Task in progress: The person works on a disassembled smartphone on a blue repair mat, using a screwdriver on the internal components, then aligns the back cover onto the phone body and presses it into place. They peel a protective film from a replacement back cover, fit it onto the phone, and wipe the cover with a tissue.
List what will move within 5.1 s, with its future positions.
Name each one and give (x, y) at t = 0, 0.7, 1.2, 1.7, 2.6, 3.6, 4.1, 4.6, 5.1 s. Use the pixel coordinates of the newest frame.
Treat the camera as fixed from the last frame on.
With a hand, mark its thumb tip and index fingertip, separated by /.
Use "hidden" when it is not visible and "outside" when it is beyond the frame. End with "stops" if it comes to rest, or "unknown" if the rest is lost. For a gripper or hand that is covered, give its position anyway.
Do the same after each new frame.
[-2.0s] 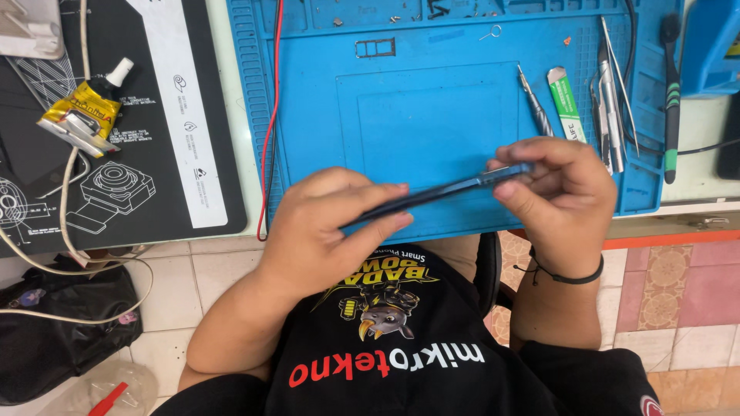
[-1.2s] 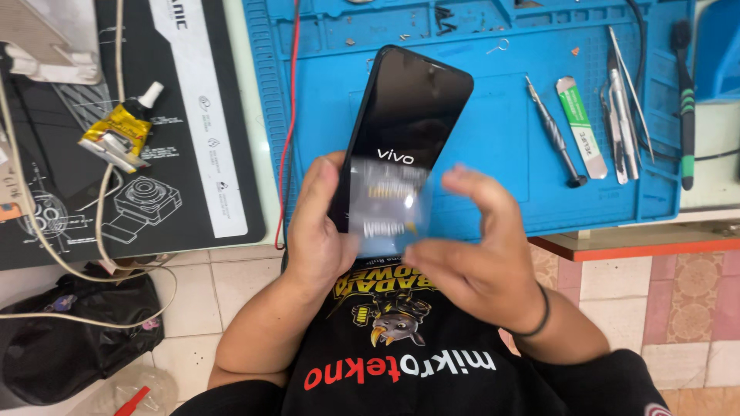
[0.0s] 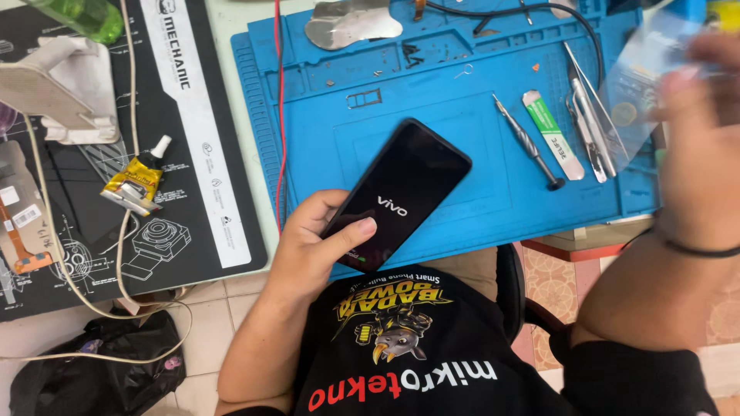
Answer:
clear printed protective film: (647, 87) (643, 68) stops
crumpled white tissue: hidden hidden hidden hidden (586, 103) outside outside outside outside
left hand: (366, 224)/(363, 202) (349, 188)/(323, 155) (352, 216)/(338, 203) (349, 214)/(335, 205) (332, 224)/(319, 204) (383, 220)/(356, 195) (389, 215)/(364, 194) (393, 217)/(370, 195) (389, 220)/(367, 201)
right hand: (628, 100)/(654, 45) (428, 190)/(445, 172) unknown

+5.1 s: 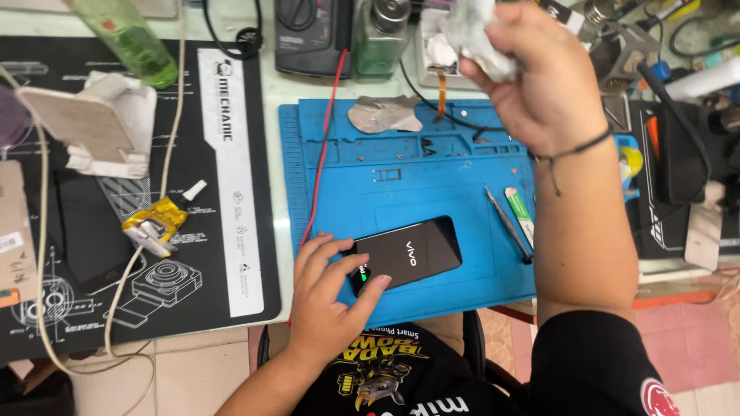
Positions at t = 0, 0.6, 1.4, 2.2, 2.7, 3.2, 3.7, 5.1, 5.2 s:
black Vivo smartphone: (402, 255) (402, 255) (402, 255) (402, 255) (402, 255) (402, 255) (402, 255) (387, 259) (395, 256)
crumpled white tissue: (479, 40) (495, 271) (490, 269) (444, 245) (454, 271) (445, 239) (437, 219) (433, 216) (441, 270)
left hand: (381, 281)/(362, 261) (434, 339)/(420, 271) (433, 333)/(425, 262) (430, 345)/(425, 273) (432, 346)/(425, 273) (431, 340)/(423, 271) (421, 342)/(421, 271) (387, 282)/(383, 229) (390, 280)/(387, 225)
right hand: (498, 28)/(484, 14) (496, 269)/(500, 262) (486, 266)/(496, 267) (443, 271)/(443, 246) (446, 277)/(448, 253) (438, 253)/(438, 238) (436, 250)/(437, 232) (424, 233)/(425, 216) (433, 287)/(432, 269)

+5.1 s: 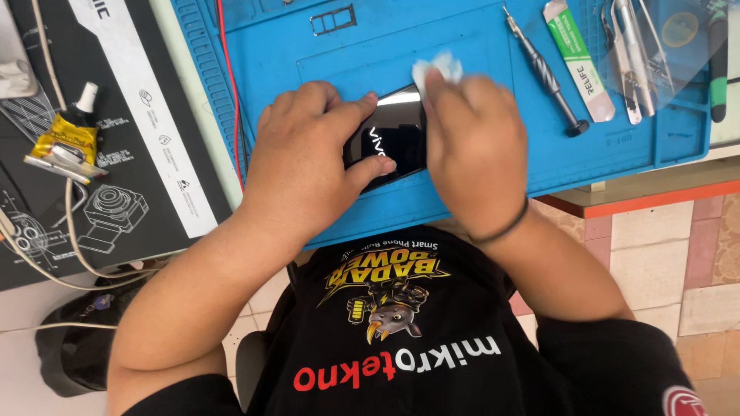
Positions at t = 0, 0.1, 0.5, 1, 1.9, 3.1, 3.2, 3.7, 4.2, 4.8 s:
crumpled white tissue: (437, 72) (457, 148) (543, 164) (534, 154) (451, 170) (463, 126) (461, 181) (470, 112) (465, 177) (340, 110)
left hand: (386, 171)/(373, 103) (389, 169)/(375, 96) (377, 153)/(354, 144) (382, 181)/(374, 158) (426, 261)/(405, 173) (434, 268)/(413, 177) (433, 268)/(416, 174) (441, 267)/(420, 172) (430, 270)/(418, 177) (439, 267)/(422, 172)
right hand: (427, 100)/(424, 74) (448, 171)/(443, 149) (544, 176)/(549, 158) (541, 163)/(541, 145) (444, 190)/(448, 167) (456, 169)/(458, 156) (451, 176)/(453, 160) (464, 157)/(466, 136) (452, 178)/(457, 156) (366, 142)/(355, 131)

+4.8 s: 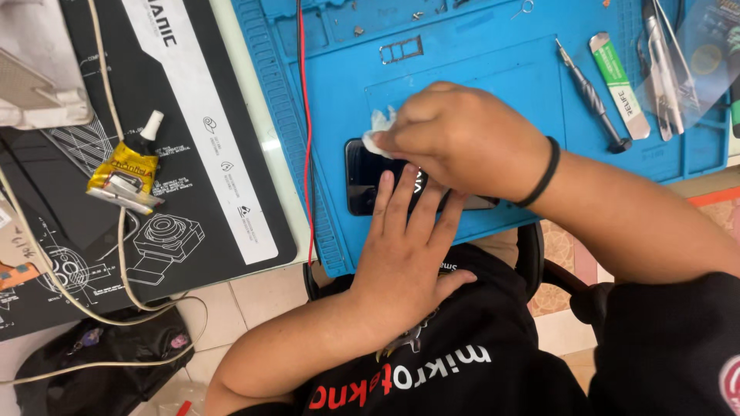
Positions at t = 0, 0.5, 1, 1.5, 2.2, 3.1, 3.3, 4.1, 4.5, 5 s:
crumpled white tissue: (379, 132) (359, 133) (363, 138) (438, 138) (477, 126) (445, 121) (364, 123) (444, 125) (435, 123) (446, 120)
left hand: (473, 281)/(461, 190) (474, 280)/(462, 193) (474, 276)/(465, 196) (479, 277)/(467, 199) (472, 266)/(453, 192) (473, 257)/(456, 181) (478, 259)/(458, 184) (478, 294)/(478, 205) (472, 275)/(455, 192) (479, 277)/(463, 190)
right hand: (405, 162)/(394, 151) (405, 162)/(376, 149) (388, 163)/(379, 152) (459, 164)/(448, 152) (504, 145)/(489, 133) (469, 138)/(454, 133) (396, 143)/(380, 140) (471, 144)/(449, 138) (458, 144)/(438, 134) (476, 142)/(451, 133)

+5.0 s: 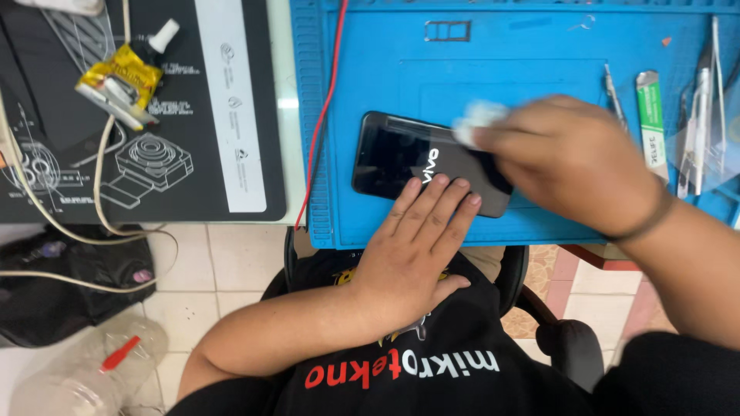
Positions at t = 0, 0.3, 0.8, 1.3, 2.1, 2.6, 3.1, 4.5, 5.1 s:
black Vivo smartphone: (435, 164) (435, 164) (435, 164) (435, 164) (440, 147) (450, 157) stops
crumpled white tissue: (476, 122) (369, 94) (355, 136) (572, 117) (570, 181) (507, 198) (476, 115) (501, 168) (578, 249)
left hand: (465, 287)/(474, 198) (466, 283)/(471, 199) (462, 269)/(465, 212) (445, 203)/(421, 181) (433, 161)/(432, 153) (425, 255)/(432, 185) (433, 257)/(450, 197) (444, 258)/(466, 196) (438, 259)/(457, 196)
right hand: (501, 153)/(479, 137) (400, 138)/(369, 114) (383, 175)/(356, 156) (588, 143)/(586, 129) (578, 189)/(586, 176) (502, 213)/(508, 197) (467, 152)/(460, 116) (499, 195)/(493, 171) (570, 273)/(570, 258)

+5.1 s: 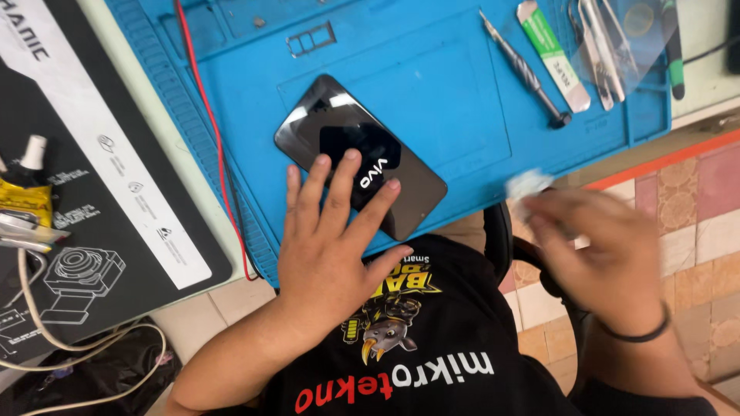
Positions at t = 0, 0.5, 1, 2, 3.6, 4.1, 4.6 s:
crumpled white tissue: (530, 191) (495, 184) (447, 213) hidden outside (439, 166) (337, 79)
left hand: (404, 250)/(393, 185) (450, 251)/(427, 179) (403, 204)/(415, 184) (419, 234)/(392, 208) (390, 199)/(381, 193) (414, 247)/(404, 182) (414, 248)/(403, 188)
right hand: (531, 216)/(525, 202) (507, 199)/(504, 162) (461, 220)/(460, 201) unknown

